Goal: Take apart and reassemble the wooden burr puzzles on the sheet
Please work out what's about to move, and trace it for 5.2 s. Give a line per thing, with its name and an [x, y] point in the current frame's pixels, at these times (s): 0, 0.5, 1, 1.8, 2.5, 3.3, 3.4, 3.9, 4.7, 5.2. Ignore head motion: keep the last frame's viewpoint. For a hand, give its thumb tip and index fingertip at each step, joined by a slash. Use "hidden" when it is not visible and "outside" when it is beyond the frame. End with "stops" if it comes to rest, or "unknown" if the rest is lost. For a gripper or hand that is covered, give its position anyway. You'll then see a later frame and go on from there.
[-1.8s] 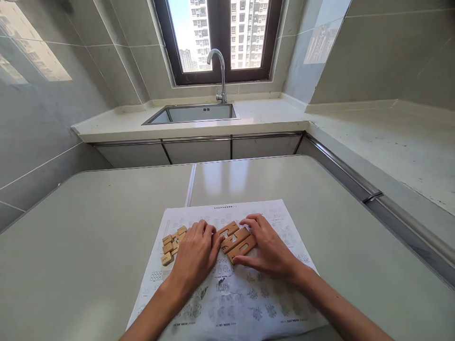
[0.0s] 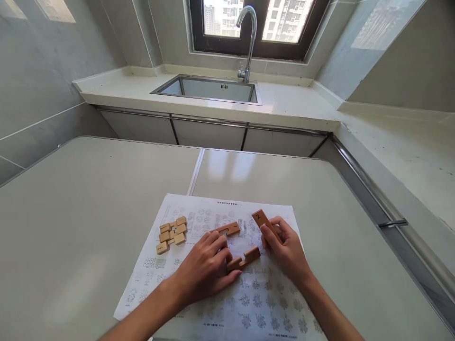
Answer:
dark wooden slotted slat: [266, 224] [266, 226] [253, 228] [251, 229] [252, 231] [249, 232] [249, 232] [246, 232] [243, 235] [238, 237]
dark wooden notched slat: [243, 260] [245, 259] [237, 247] [234, 246] [235, 248] [231, 250] stops
left hand: [236, 269]/[229, 266] [237, 267]/[230, 271] [234, 254]/[224, 261] [230, 253]/[224, 259] [230, 254]/[224, 261] [231, 254]/[223, 261] [230, 253]/[224, 261] [230, 252]/[224, 260] [230, 253]/[224, 262] [233, 254]/[225, 262]
right hand: [261, 226]/[267, 235] [266, 225]/[265, 233] [264, 232]/[243, 219] [261, 236]/[244, 217] [258, 243]/[247, 218] [240, 248]/[245, 218] [240, 248]/[245, 218] [241, 247]/[245, 218] [241, 248]/[240, 220] [239, 251]/[236, 222]

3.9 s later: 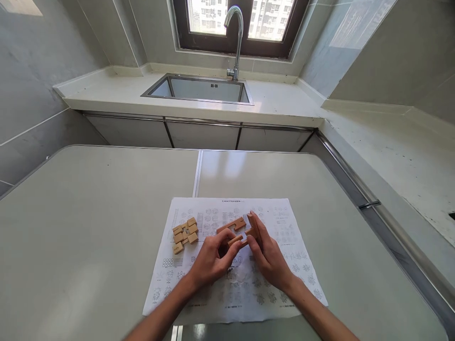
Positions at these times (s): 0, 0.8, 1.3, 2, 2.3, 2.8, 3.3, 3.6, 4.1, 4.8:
dark wooden slotted slat: [253, 224] [251, 227] [248, 229] [248, 229] [248, 229] [247, 230] [248, 229] [248, 229] [232, 218] [243, 229]
dark wooden notched slat: [242, 242] [242, 243] [243, 240] [241, 241] [241, 241] [241, 241] [241, 241] [241, 241] [232, 219] [241, 231]
left hand: [243, 243]/[237, 250] [243, 244]/[238, 252] [246, 244]/[239, 252] [246, 246]/[239, 253] [245, 246]/[237, 254] [246, 247]/[241, 253] [246, 246]/[240, 253] [246, 246]/[239, 253] [227, 228]/[225, 235] [233, 233]/[235, 236]
right hand: [251, 238]/[251, 212] [251, 239]/[247, 214] [249, 241]/[244, 217] [250, 240]/[244, 217] [249, 241]/[243, 216] [249, 241]/[243, 217] [249, 240]/[242, 217] [249, 241]/[242, 217] [252, 234]/[244, 217] [249, 236]/[242, 231]

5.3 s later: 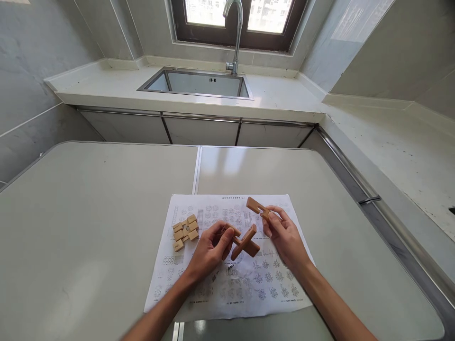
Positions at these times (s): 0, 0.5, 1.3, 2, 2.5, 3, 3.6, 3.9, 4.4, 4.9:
dark wooden slotted slat: [244, 242] [243, 252] [242, 253] [238, 257] [251, 246] [250, 245] [249, 243] [264, 213] [283, 202] [284, 202]
dark wooden notched slat: [246, 244] [248, 253] [247, 256] [245, 252] [246, 248] [245, 246] [248, 247] [263, 213] [283, 200] [282, 200]
dark wooden notched slat: [259, 209] [261, 241] [262, 245] [250, 250] [245, 256] [243, 255] [242, 251] [265, 215] [284, 204] [285, 205]
left hand: [236, 229]/[237, 238] [239, 233]/[239, 245] [238, 232]/[239, 244] [238, 233]/[238, 246] [238, 234]/[241, 238] [256, 287]/[243, 219] [250, 263]/[248, 225] [247, 253]/[241, 214] [248, 250]/[245, 224] [248, 251]/[247, 229]
right hand: [269, 214]/[263, 212] [264, 226]/[256, 228] [263, 226]/[255, 230] [257, 235]/[249, 235] [250, 239]/[246, 240] [249, 237]/[245, 238] [253, 235]/[248, 237] [271, 214]/[268, 214] [288, 206]/[290, 209] [290, 206]/[288, 206]

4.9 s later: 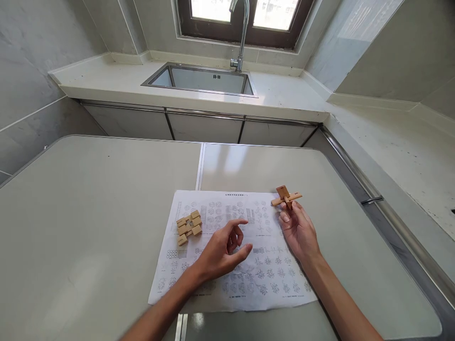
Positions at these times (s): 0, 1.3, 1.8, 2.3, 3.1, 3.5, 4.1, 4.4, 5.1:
pale wooden notched block: [188, 219] [188, 220] [203, 224] [246, 230] [242, 245] [233, 248] [239, 262] [239, 265] [240, 274]
pale wooden notched block: [190, 235] [190, 236] [206, 242] [250, 248] [260, 265] [254, 273] [244, 263] stops
pale wooden notched block: [189, 226] [190, 227] [206, 233] [249, 238] [255, 246] stops
left hand: [251, 246]/[250, 225] [187, 241]/[182, 212] [201, 248]/[197, 218] [244, 254]/[248, 236] [238, 260]/[251, 234] [239, 270]/[235, 236] [245, 285]/[244, 249] [247, 286]/[245, 252] [248, 295]/[249, 258]
right hand: [293, 203]/[291, 204] [254, 228]/[249, 229] [254, 239]/[247, 241] [276, 261]/[270, 255] [264, 261]/[261, 255] [258, 270]/[261, 255] [248, 266]/[250, 263] [245, 267]/[248, 265] [246, 260]/[249, 273]

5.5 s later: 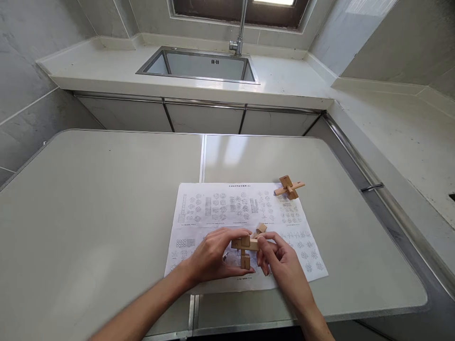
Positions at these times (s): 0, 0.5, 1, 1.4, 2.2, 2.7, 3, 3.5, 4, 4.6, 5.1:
pale wooden notched block: [245, 255] [239, 236] [244, 251] [246, 251] [243, 239] [246, 248] [248, 255] [250, 261] [249, 255] [249, 253] [235, 229]
pale wooden notched block: [245, 243] [239, 233] [244, 243] [246, 244] [243, 233] [246, 240] [248, 245] [250, 253] [249, 246] [248, 251] [235, 228]
pale wooden notched block: [259, 231] [259, 231] [259, 231] [259, 231] [259, 236] [257, 252] [261, 254] [255, 259] [249, 251] [250, 255] [234, 227]
left hand: [252, 276]/[250, 237] [249, 257]/[241, 222] [251, 277]/[248, 235] [250, 277]/[251, 238] [249, 261]/[245, 226] [249, 270]/[250, 231] [249, 277]/[253, 237] [250, 285]/[257, 247] [252, 280]/[253, 237] [250, 270]/[254, 239] [240, 246]/[238, 215]
right hand: [259, 236]/[256, 245] [260, 245]/[262, 229] [256, 250]/[250, 242] [258, 251]/[253, 243] [254, 245]/[263, 225] [260, 248]/[261, 242] [256, 253]/[262, 244] [253, 261]/[258, 247] [257, 247]/[254, 239] [257, 244]/[258, 263] [269, 241]/[260, 244]

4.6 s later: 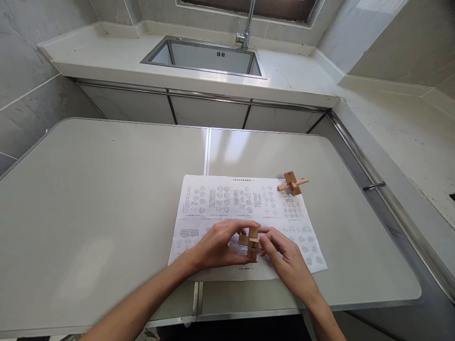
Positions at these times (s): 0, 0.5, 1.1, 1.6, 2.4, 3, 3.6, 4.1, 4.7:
pale wooden notched block: [252, 243] [239, 220] [250, 228] [273, 189] stops
pale wooden notched block: [251, 242] [239, 219] [250, 228] [273, 189] stops
pale wooden notched block: [254, 245] [238, 219] [253, 229] [274, 189] stops
left hand: [253, 260]/[258, 230] [243, 237]/[242, 206] [249, 249]/[249, 212] [242, 229]/[240, 208] [238, 224]/[241, 213] [214, 203]/[206, 210] [188, 194]/[177, 200] stops
right hand: [261, 235]/[261, 253] [273, 232]/[263, 236] [263, 226]/[260, 232] [281, 190]/[282, 195] [283, 208]/[283, 211] [278, 230]/[276, 236] [278, 230]/[273, 238] stops

